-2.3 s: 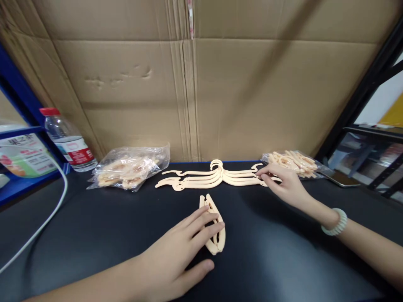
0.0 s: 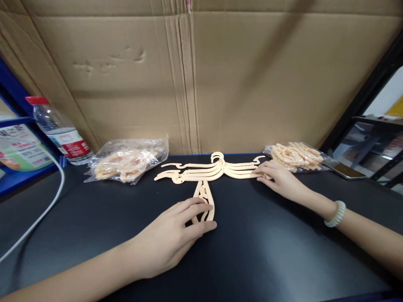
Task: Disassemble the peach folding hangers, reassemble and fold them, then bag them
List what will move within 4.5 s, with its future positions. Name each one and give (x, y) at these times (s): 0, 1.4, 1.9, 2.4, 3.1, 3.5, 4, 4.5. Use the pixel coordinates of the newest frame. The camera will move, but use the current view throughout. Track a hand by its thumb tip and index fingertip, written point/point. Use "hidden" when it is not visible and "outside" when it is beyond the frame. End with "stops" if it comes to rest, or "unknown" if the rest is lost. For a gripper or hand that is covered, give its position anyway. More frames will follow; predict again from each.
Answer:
peach folding hanger: (223, 171) (228, 160) (224, 161) (217, 167) (215, 168) (219, 167) (220, 218) (219, 223)
left hand: (195, 231)/(218, 227) (186, 202)/(195, 195) (185, 193)/(181, 175) (189, 194)/(190, 184) (189, 194)/(190, 185) (187, 190)/(182, 174) (208, 209)/(206, 204) (208, 217)/(212, 208)
right hand: (259, 176)/(253, 176) (264, 167)/(264, 169) (265, 169)/(259, 167) (261, 178)/(252, 176) (266, 174)/(253, 170) (261, 172)/(254, 164) (239, 221)/(233, 220) (240, 257)/(213, 232)

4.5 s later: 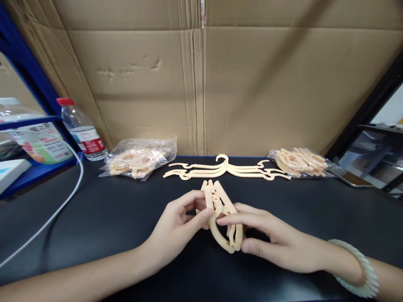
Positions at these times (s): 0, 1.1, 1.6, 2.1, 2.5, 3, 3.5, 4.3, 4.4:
peach folding hanger: (224, 217) (229, 205) stops
left hand: (215, 211)/(218, 203) (208, 206)/(209, 187) (206, 228)/(221, 220) (204, 228)/(220, 223) (206, 228)/(220, 220) (196, 202)/(204, 196) stops
right hand: (243, 248)/(218, 224) (240, 216)/(225, 211) (238, 223)/(228, 206) (237, 228)/(230, 210) (239, 229)/(231, 208) (246, 200)/(240, 198) (248, 198)/(244, 202) stops

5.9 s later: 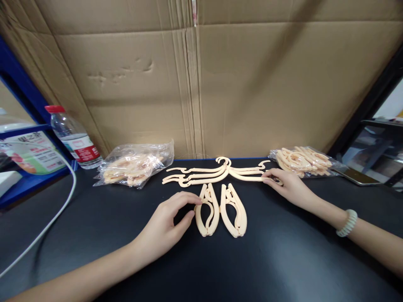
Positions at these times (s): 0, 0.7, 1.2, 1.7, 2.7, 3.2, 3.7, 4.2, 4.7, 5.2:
peach folding hanger: (229, 170) (235, 156) (221, 171) (221, 175) (228, 198) (227, 236) (225, 233) (227, 235) (227, 244) (257, 199)
left hand: (193, 209)/(203, 205) (187, 196)/(184, 181) (190, 202)/(194, 186) (191, 200)/(195, 187) (195, 198)/(189, 193) (215, 219)/(208, 205) (214, 220)/(212, 214) (216, 225)/(215, 223) (220, 228)/(215, 227) (208, 224)/(212, 216)
right hand: (263, 179)/(262, 181) (267, 176)/(263, 172) (262, 187)/(256, 184) (280, 181)/(262, 179) (267, 179)/(258, 171) (247, 226)/(239, 221) (249, 245)/(225, 221) (249, 262)/(226, 228) (252, 268)/(226, 234) (258, 188)/(248, 188)

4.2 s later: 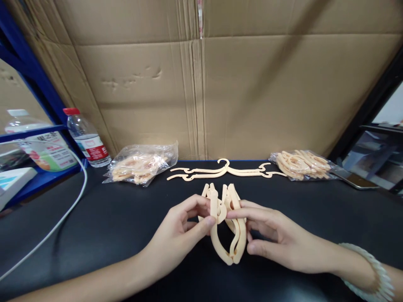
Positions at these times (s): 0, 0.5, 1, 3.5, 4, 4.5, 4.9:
peach folding hanger: (227, 227) (228, 236) (256, 197) (259, 210) stops
left hand: (218, 217)/(217, 216) (221, 220)/(216, 220) (211, 218)/(214, 211) (201, 228)/(213, 226) (201, 224)/(211, 221) (198, 219)/(207, 215) (199, 211)/(206, 206)
right hand: (247, 250)/(227, 220) (249, 255)/(227, 226) (257, 186)/(248, 187) unknown

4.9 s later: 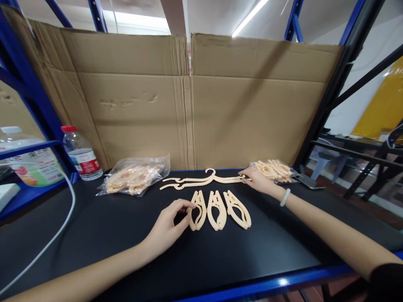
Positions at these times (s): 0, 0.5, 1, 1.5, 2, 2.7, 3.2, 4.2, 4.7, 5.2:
peach folding hanger: (213, 177) (215, 168) (212, 174) (211, 190) (210, 190) (210, 189) (209, 183) (207, 214) (207, 214) (228, 201)
left hand: (190, 213)/(195, 209) (189, 201)/(190, 198) (181, 192)/(174, 179) (185, 195)/(183, 192) (184, 193)/(182, 194) (185, 192)/(180, 193) (184, 190)/(177, 194) (201, 205)/(200, 201) (199, 205)/(196, 201) (198, 210)/(201, 199)
right hand: (242, 178)/(238, 176) (241, 179)/(241, 181) (241, 187)/(237, 186) (246, 187)/(240, 184) (245, 185)/(237, 184) (240, 181)/(239, 175) (242, 177)/(242, 175) (225, 220)/(211, 212) (226, 222)/(212, 212) (237, 197)/(230, 199)

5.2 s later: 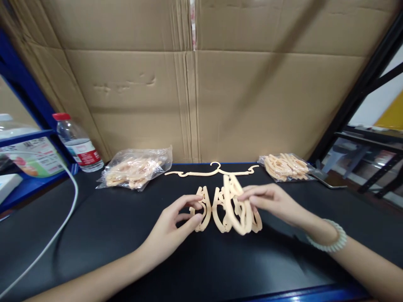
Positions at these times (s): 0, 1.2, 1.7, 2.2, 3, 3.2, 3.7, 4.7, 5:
peach folding hanger: (201, 209) (196, 195) (194, 191) (193, 189) (191, 193) stops
peach folding hanger: (220, 211) (215, 198) (210, 196) stops
peach folding hanger: (256, 218) (233, 194) (229, 195) stops
peach folding hanger: (237, 204) (250, 189) (244, 190) stops
peach folding hanger: (218, 170) (218, 170) (218, 170) (219, 171) (228, 158) (230, 154) (209, 182) (209, 180) (213, 224)
left hand: (202, 214)/(205, 200) (204, 261)/(216, 214) (199, 231)/(210, 206) (195, 228)/(209, 213) (188, 198)/(190, 189) (182, 188)/(180, 178) (193, 210)/(197, 198) (188, 197)/(181, 187) (193, 201)/(187, 193)
right hand: (248, 200)/(239, 202) (229, 235)/(221, 198) (251, 170)/(245, 165) (249, 177)/(242, 173) (259, 167)/(257, 168) (267, 167)/(264, 168) (255, 185)/(244, 180) (248, 186)/(243, 178) (242, 194)/(239, 183)

